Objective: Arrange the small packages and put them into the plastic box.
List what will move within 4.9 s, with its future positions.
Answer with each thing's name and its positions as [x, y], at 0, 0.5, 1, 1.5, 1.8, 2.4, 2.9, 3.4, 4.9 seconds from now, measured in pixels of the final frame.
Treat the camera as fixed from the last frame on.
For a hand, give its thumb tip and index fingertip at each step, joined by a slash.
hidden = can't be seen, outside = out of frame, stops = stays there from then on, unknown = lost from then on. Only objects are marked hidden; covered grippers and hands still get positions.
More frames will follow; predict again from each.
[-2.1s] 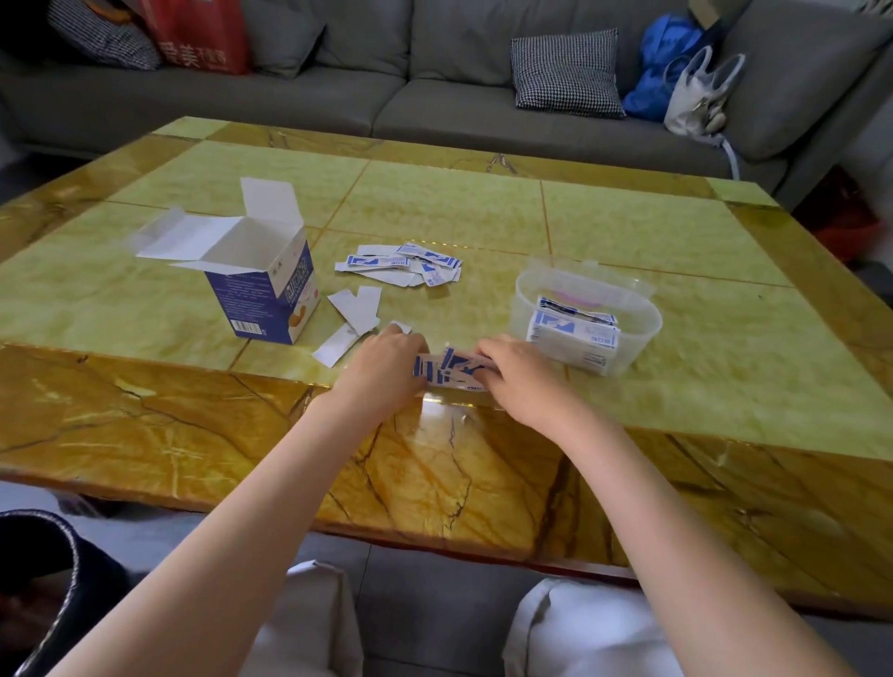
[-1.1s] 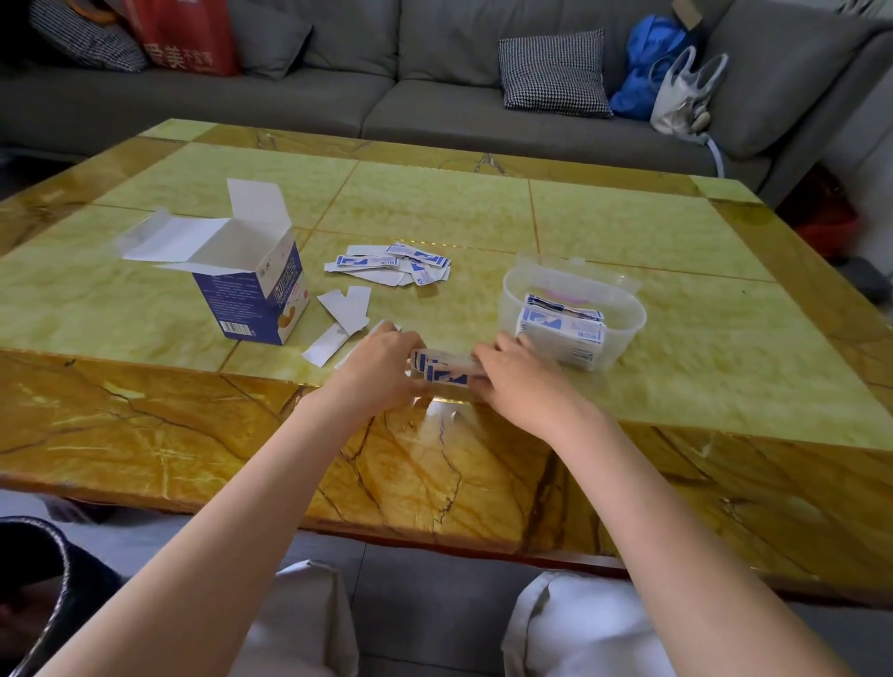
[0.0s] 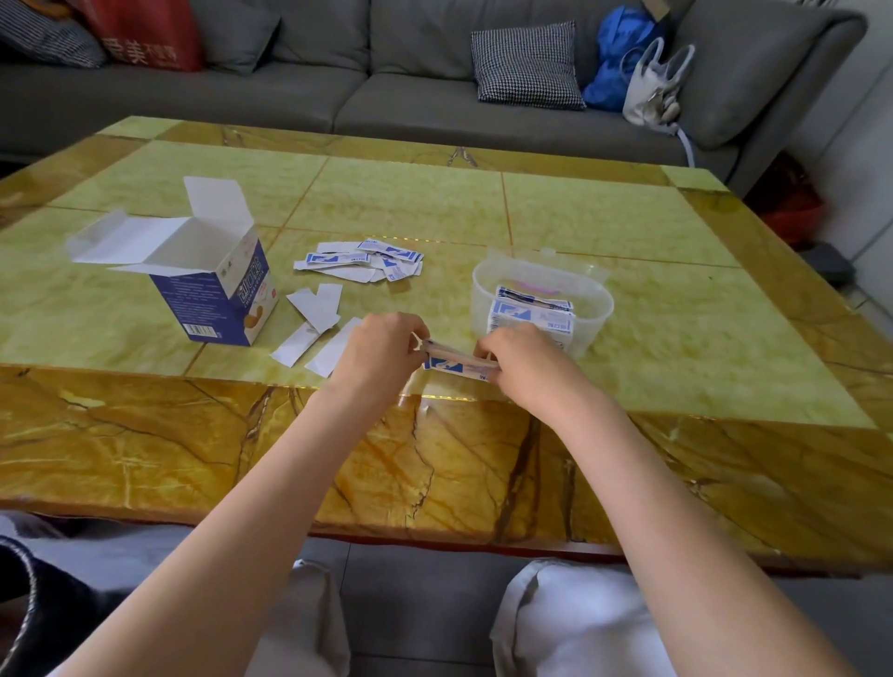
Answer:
stack of blue-and-white bandage packets: [458, 362] [454, 361] [448, 361] [451, 365] [490, 278] [531, 294] [534, 304] hidden hidden
bunch of blue-and-white bandage packets: [364, 258] [364, 258] [364, 258] [364, 258] [364, 258] [364, 258] [364, 258] [364, 258] [417, 361]
left hand: [420, 345]/[426, 329] [394, 350]/[421, 342] [412, 338]/[422, 334] [405, 344]/[418, 348] [439, 276]/[448, 270] [493, 259]/[495, 251] [488, 267]/[484, 282] [420, 261]/[428, 268] [395, 335]/[386, 317]
right hand: [496, 360]/[472, 353] [489, 362]/[467, 355] [484, 362]/[465, 355] [485, 369]/[469, 364] [525, 280]/[517, 261] [568, 283]/[558, 281] [576, 292]/[561, 303] [484, 259]/[467, 269] [433, 332]/[428, 345]

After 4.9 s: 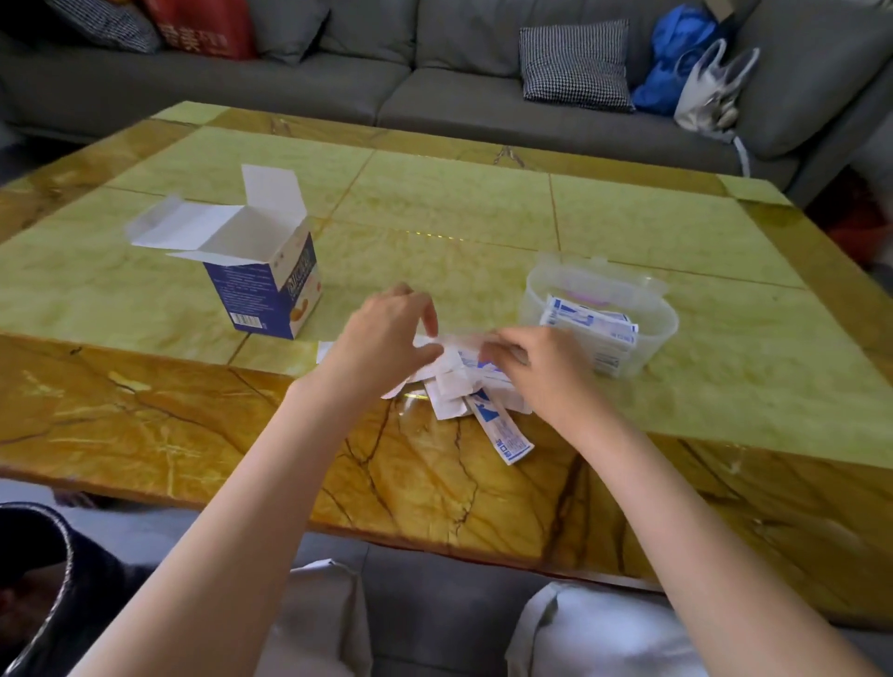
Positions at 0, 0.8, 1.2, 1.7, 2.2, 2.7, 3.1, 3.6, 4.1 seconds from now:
bunch of blue-and-white bandage packets: [467, 368] [485, 314] [499, 336] [544, 386] [549, 421] [539, 421] [556, 410] [546, 403] [544, 376]
left hand: [445, 339]/[436, 320] [469, 309]/[473, 301] [461, 324]/[449, 336] [488, 423]/[511, 402] [478, 388]/[479, 373] [465, 381]/[470, 373] [466, 379]/[469, 370] [465, 355]/[470, 351] [501, 375]/[511, 371]
right hand: [485, 339]/[478, 352] [485, 314]/[501, 296] [494, 305]/[487, 317] [540, 354]/[528, 354] [541, 412]/[532, 400] [521, 428]/[504, 380] [528, 388]/[545, 384] [527, 391]/[521, 390] [526, 350]/[530, 344]

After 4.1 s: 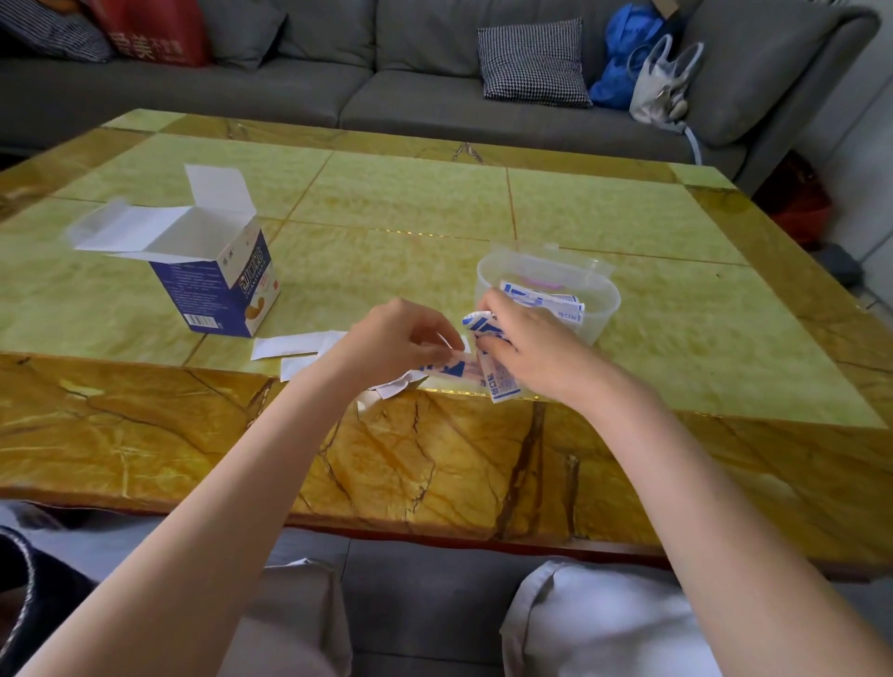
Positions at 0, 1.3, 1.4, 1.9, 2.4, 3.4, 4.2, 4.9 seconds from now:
bunch of blue-and-white bandage packets: [490, 355] [433, 312] [435, 320] [429, 349] [427, 319] [430, 322] [425, 313] [423, 314]
left hand: [453, 357]/[461, 353] [356, 322]/[360, 313] [379, 349]/[350, 330] [368, 344]/[349, 326] [350, 325]/[357, 308] [360, 324]/[357, 304] [395, 328]/[401, 312] [366, 287]/[364, 287]
right hand: [473, 332]/[478, 326] [435, 307]/[427, 303] [450, 306]/[436, 311] [443, 352]/[433, 346] [434, 305]/[425, 314] [434, 318]/[443, 337] [425, 295]/[430, 279] [415, 301]/[406, 288]

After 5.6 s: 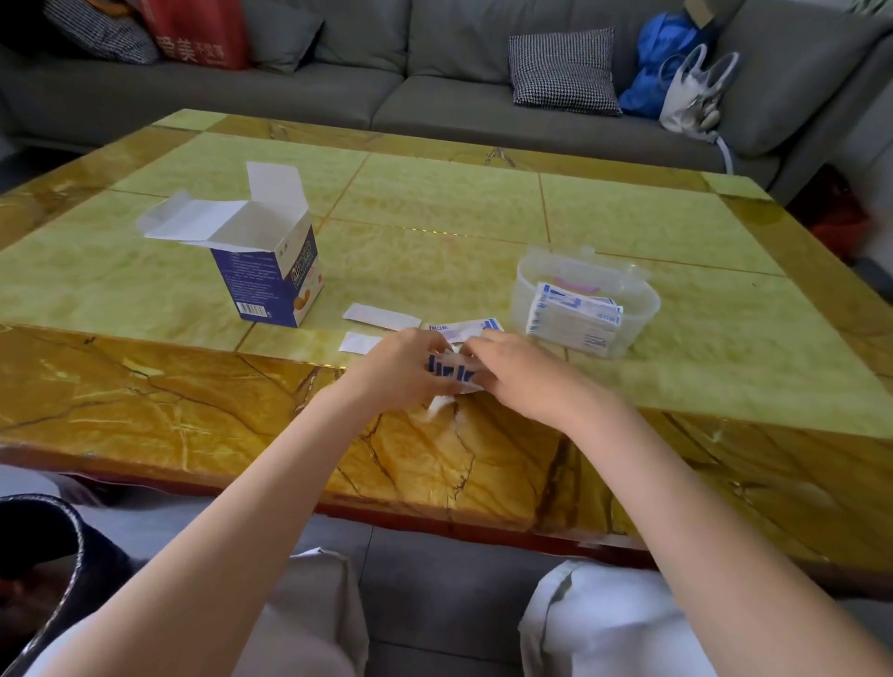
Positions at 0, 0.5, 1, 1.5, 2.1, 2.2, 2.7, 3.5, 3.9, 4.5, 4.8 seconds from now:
bunch of blue-and-white bandage packets: [453, 368] [497, 369] [500, 360] [509, 351] [600, 247] [602, 253] [594, 278] [591, 290] [588, 288] stops
small bunch of blue-and-white bandage packets: [433, 332] [433, 332] [433, 332] [433, 332] [433, 332] [433, 332] [433, 332] [433, 332] [433, 332] [468, 339] [472, 331]
left hand: [463, 381]/[447, 360] [468, 370]/[472, 351] [447, 341]/[469, 326] [447, 338]/[460, 344] [552, 233]/[536, 222] [556, 238]/[546, 234] [541, 263]/[542, 260] [563, 251]/[537, 274] [509, 206]/[503, 237] [454, 360]/[461, 338] [462, 343]/[467, 336]
right hand: [476, 369]/[462, 355] [519, 379]/[515, 376] [526, 363]/[517, 361] [534, 353]/[527, 364] [636, 246]/[644, 247] [636, 251]/[637, 254] [633, 276]/[625, 281] [617, 270]/[619, 298] [557, 234]/[567, 276] [477, 351]/[476, 336] [474, 360]/[478, 333]

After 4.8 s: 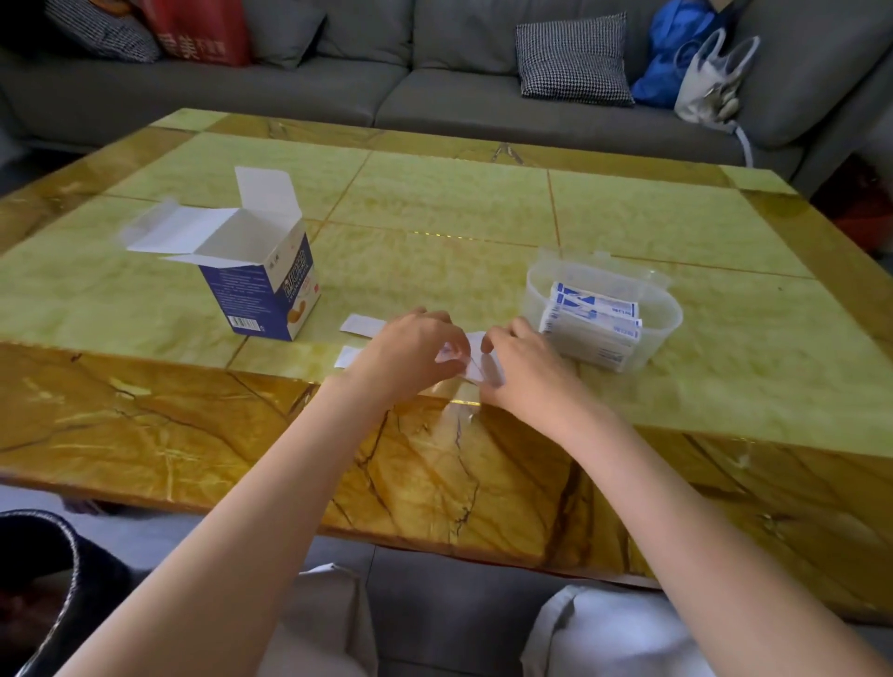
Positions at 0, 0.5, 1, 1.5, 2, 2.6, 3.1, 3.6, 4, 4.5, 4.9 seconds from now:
small bunch of blue-and-white bandage packets: [473, 357] [481, 333] [469, 306] [451, 291] [474, 285] [460, 324] [457, 326] [455, 337] [449, 322] [436, 319] [442, 319]
left hand: [465, 357]/[471, 349] [454, 318]/[462, 320] [425, 314]/[428, 306] [416, 313]/[418, 293] [420, 322]/[430, 289] [447, 332]/[446, 336] [388, 364]/[398, 316] [388, 368]/[395, 338] [382, 331]/[371, 333] [424, 310]/[412, 298] [438, 314]/[433, 321]
right hand: [479, 377]/[482, 347] [493, 329]/[476, 324] [498, 287]/[505, 290] [474, 288]/[481, 269] [480, 289]/[501, 315] [472, 318]/[462, 318] [462, 317]/[470, 288] [459, 325]/[458, 304] [459, 318]/[449, 316] [454, 317]/[448, 309] [458, 305]/[455, 298]

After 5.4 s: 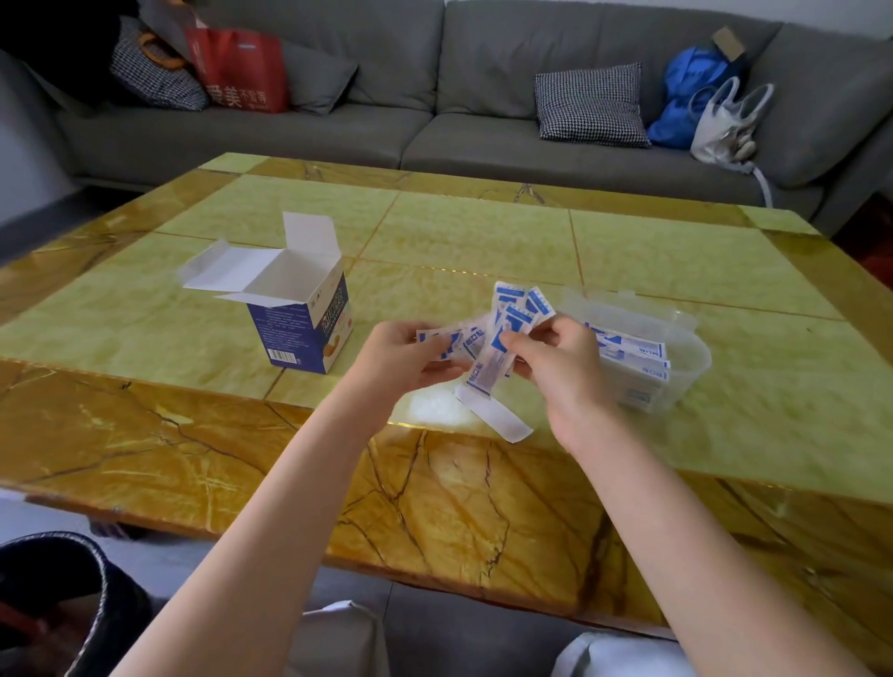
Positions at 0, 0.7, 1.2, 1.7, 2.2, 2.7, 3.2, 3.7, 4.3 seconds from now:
small bunch of blue-and-white bandage packets: [500, 339] [516, 379] [550, 358] [511, 349] [472, 404] [497, 402] [512, 412] [520, 436] [524, 423]
left hand: [448, 336]/[455, 339] [471, 391]/[485, 355] [455, 374]/[459, 371] [480, 361]/[496, 354] [470, 414]/[465, 379] [493, 413]/[483, 401] [502, 405]/[496, 384] [499, 396]/[494, 388] [502, 406]/[495, 401]
right hand: [505, 334]/[511, 331] [550, 369]/[519, 350] [548, 346]/[551, 358] [509, 339]/[489, 332] [495, 391]/[478, 374] [515, 398]/[511, 385] [533, 408]/[539, 410] [540, 425]/[545, 425] [547, 427]/[550, 422]

